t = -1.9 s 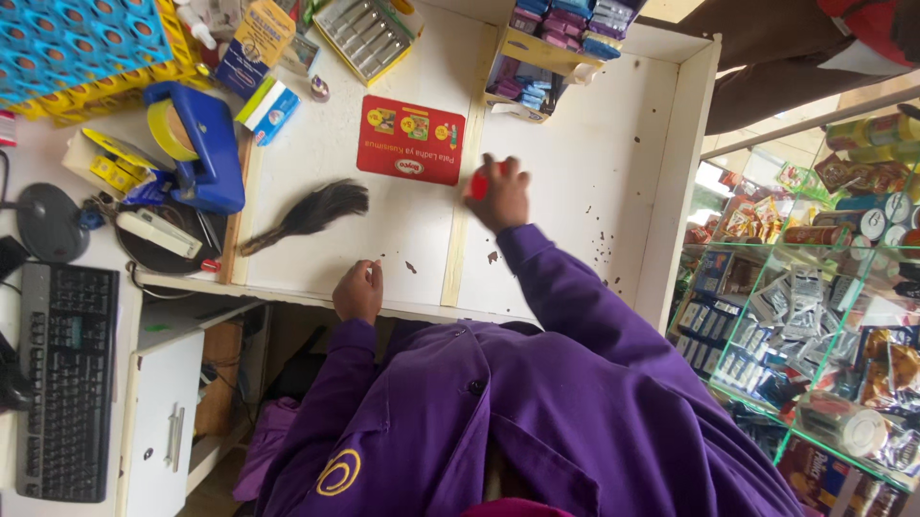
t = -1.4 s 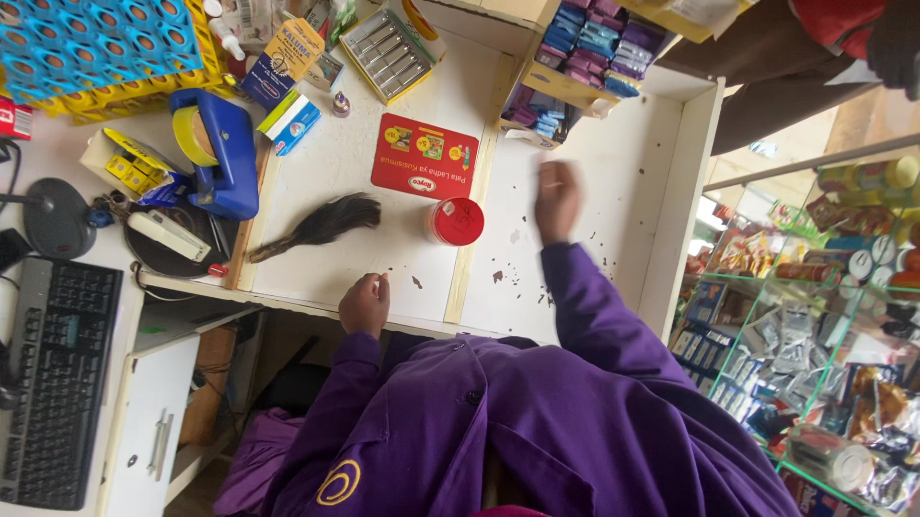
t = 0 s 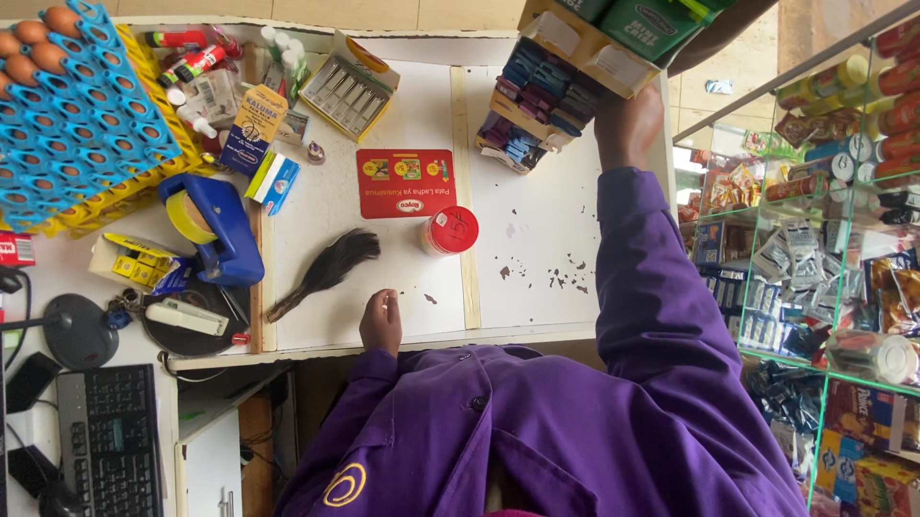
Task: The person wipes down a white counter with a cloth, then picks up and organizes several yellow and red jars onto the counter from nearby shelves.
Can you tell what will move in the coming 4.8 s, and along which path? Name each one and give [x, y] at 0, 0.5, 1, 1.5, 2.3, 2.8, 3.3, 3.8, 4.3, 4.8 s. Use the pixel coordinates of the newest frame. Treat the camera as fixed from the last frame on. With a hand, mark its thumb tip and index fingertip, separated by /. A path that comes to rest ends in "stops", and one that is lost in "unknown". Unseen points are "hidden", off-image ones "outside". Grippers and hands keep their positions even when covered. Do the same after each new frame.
tiered yellow chocolate display stand: [582, 72] [629, 101] [671, 147] [739, 149] [772, 137] [744, 129] [720, 144] stops
left hand: [392, 295]/[392, 292] [467, 224]/[462, 206] [599, 215]/[570, 140] [638, 232]/[620, 132] [651, 211]/[639, 120] [556, 237]/[531, 174] [522, 248]/[481, 193] [518, 254]/[480, 194] [517, 251]/[478, 193] [503, 250]/[480, 196]
right hand: [615, 84]/[616, 96] [658, 130]/[659, 137] [692, 178]/[698, 176] [708, 208]/[789, 191] [726, 186]/[803, 190] [717, 188]/[803, 187] [628, 205]/[691, 210] [654, 269]/[645, 185] [682, 257]/[657, 177] [703, 252]/[688, 187]

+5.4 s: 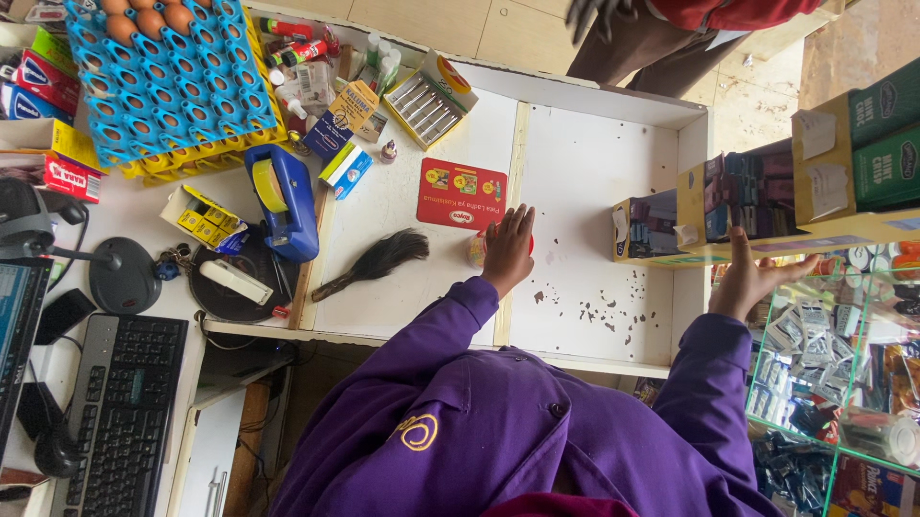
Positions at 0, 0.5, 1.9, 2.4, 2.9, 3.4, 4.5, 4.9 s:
left hand: [524, 253]/[532, 210] [526, 252]/[533, 210] [527, 255]/[533, 212] [549, 264]/[551, 213] [536, 262]/[537, 212] [522, 262]/[524, 216] stops
right hand: [737, 231]/[818, 253] [765, 228]/[866, 247] [775, 229]/[896, 238] [770, 227]/[892, 239] [768, 226]/[891, 236] [770, 226]/[891, 242] [769, 230]/[885, 242] [767, 233]/[881, 242]

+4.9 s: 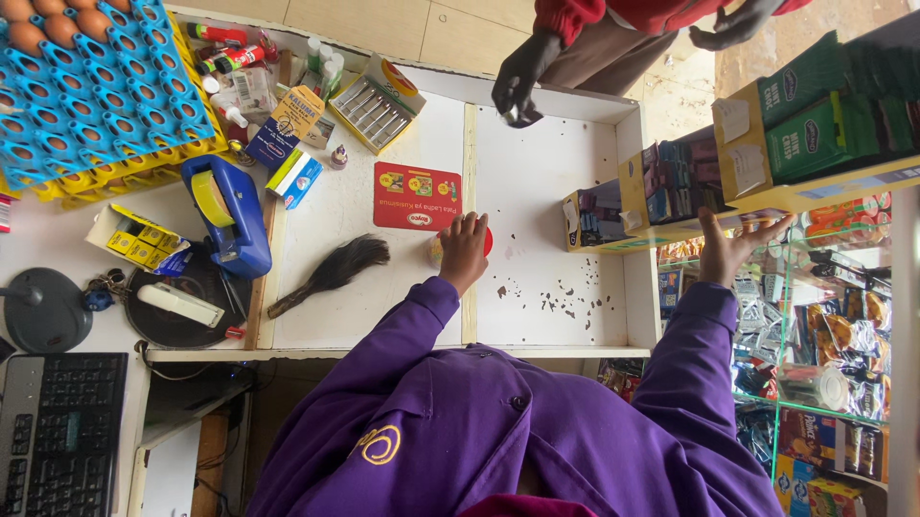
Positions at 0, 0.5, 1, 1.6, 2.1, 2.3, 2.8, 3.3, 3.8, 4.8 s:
small jar with red lid: [460, 246] [460, 246] [460, 246] [460, 246] [460, 246] [457, 239] [505, 260] [571, 265] [596, 272] [624, 264]
left hand: [481, 256]/[485, 216] [480, 255]/[485, 217] [478, 252]/[484, 215] [480, 255]/[483, 219] [481, 255]/[484, 219] [480, 255]/[484, 219] [509, 282]/[504, 239] [394, 307]/[380, 286] [385, 303]/[382, 291] [382, 304]/[381, 292]
right hand: [705, 210]/[798, 210] [704, 213]/[795, 212] [712, 214]/[777, 228] [714, 233]/[647, 209] [657, 208]/[612, 202] [699, 227]/[662, 211] [490, 294]/[513, 240] [558, 274]/[610, 250] [586, 275]/[642, 266] [614, 257]/[668, 258]

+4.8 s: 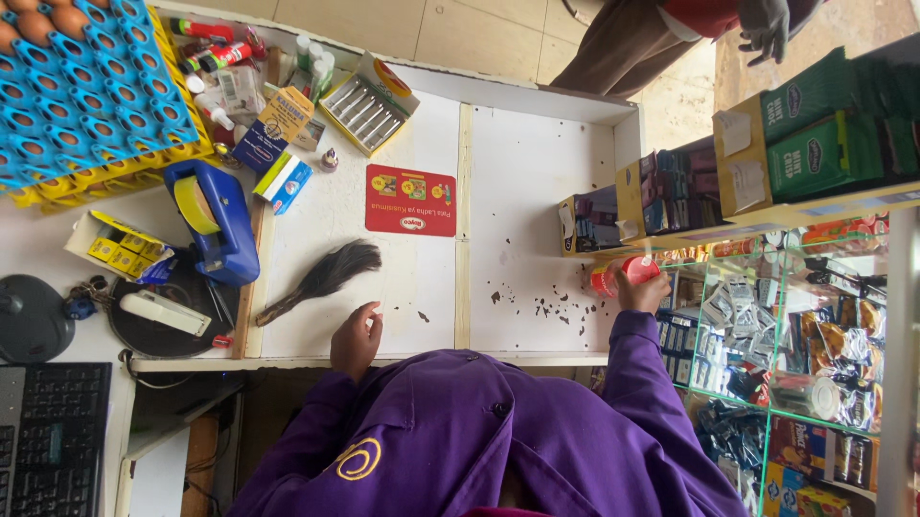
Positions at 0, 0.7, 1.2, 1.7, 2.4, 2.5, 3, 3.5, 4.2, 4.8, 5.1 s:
open purple box of chocolate bars: hidden hidden hidden outside outside outside [900, 437] [538, 288] [261, 192] [105, 111] [118, 118]
left hand: [378, 317]/[377, 303] [386, 325]/[386, 313] [482, 345]/[479, 336] [485, 337]/[479, 332] [480, 336]/[473, 329] [481, 336]/[473, 330] [497, 346]/[490, 339] [530, 318]/[517, 298] [294, 238]/[272, 225] [129, 127]/[95, 142] [361, 212]/[341, 194]
right hand: [613, 269]/[667, 270] [576, 341]/[589, 340] [626, 358]/[631, 353] [892, 470]/outside outside outside [842, 488]/[839, 502] [548, 344]/[549, 344] [502, 336]/[513, 309] [566, 372]/[574, 361] [619, 374]/[631, 370]

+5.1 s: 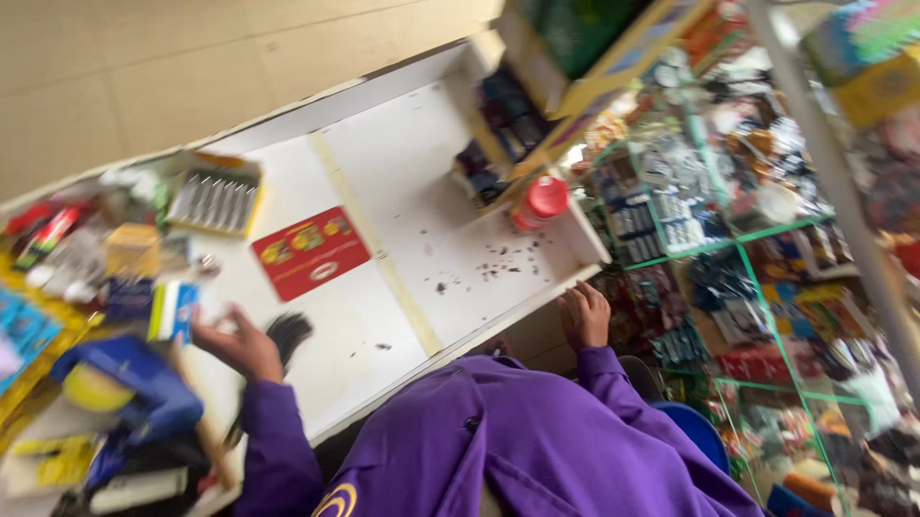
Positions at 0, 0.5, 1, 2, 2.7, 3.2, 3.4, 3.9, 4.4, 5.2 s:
yellow-lidded jar of red and blue items: outside outside outside [605, 260] [383, 323] [378, 193] [404, 101] [446, 67] [450, 68] [452, 62]
left hand: [229, 313]/[195, 311] [428, 323]/[415, 308] [444, 324]/[430, 310] [518, 312]/[500, 260] [393, 348]/[349, 312] [361, 303]/[323, 287] [334, 320]/[301, 317] [318, 324]/[292, 325] [312, 324]/[284, 323] [412, 354]/[408, 342]
right hand: [561, 299]/[568, 290] [750, 242]/[770, 239] outside [593, 282]/[617, 227] [401, 339]/[405, 280] [379, 213]/[383, 156] [396, 120]/[410, 69] [449, 81]/[477, 49] [441, 81]/[478, 59] [536, 261]/[551, 227]

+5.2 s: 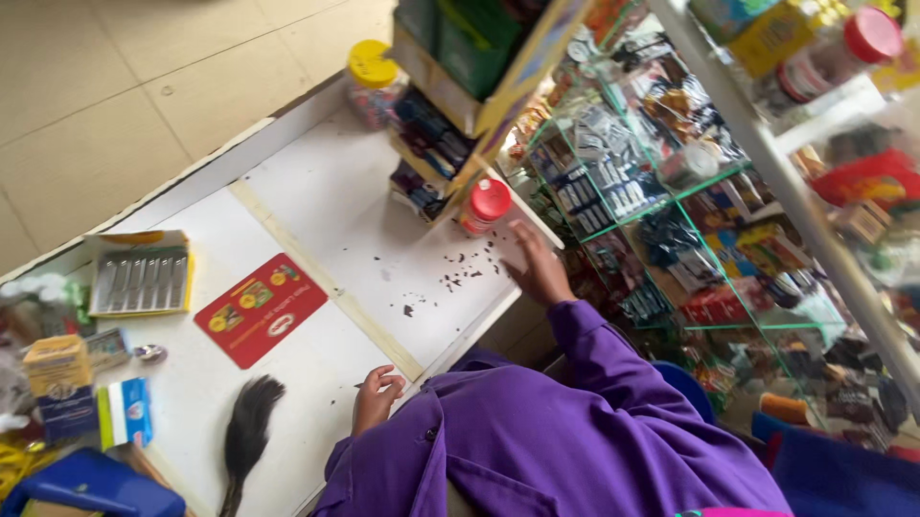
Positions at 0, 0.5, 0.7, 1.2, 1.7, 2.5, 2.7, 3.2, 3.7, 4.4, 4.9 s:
yellow-lidded jar of grey items: hidden outside outside outside [780, 184] [319, 162] [323, 118] [318, 108] [336, 108] stops
left hand: [400, 382]/[392, 369] [440, 349]/[431, 345] [450, 337]/[438, 336] [451, 341]/[435, 337] [402, 374]/[389, 370] [326, 437]/[330, 433] [327, 434]/[329, 432] [331, 432]/[332, 433] [340, 403]/[335, 398] [425, 354]/[419, 344] [438, 355]/[432, 345]
right hand: [501, 264]/[509, 228] [851, 182]/[848, 183] outside [906, 86]/outside [734, 233]/[785, 129] [311, 175]/[323, 117] [309, 126]/[335, 81] [305, 125]/[321, 68] [437, 315]/[428, 286] [771, 149]/[846, 131] [807, 61]/[864, 68]

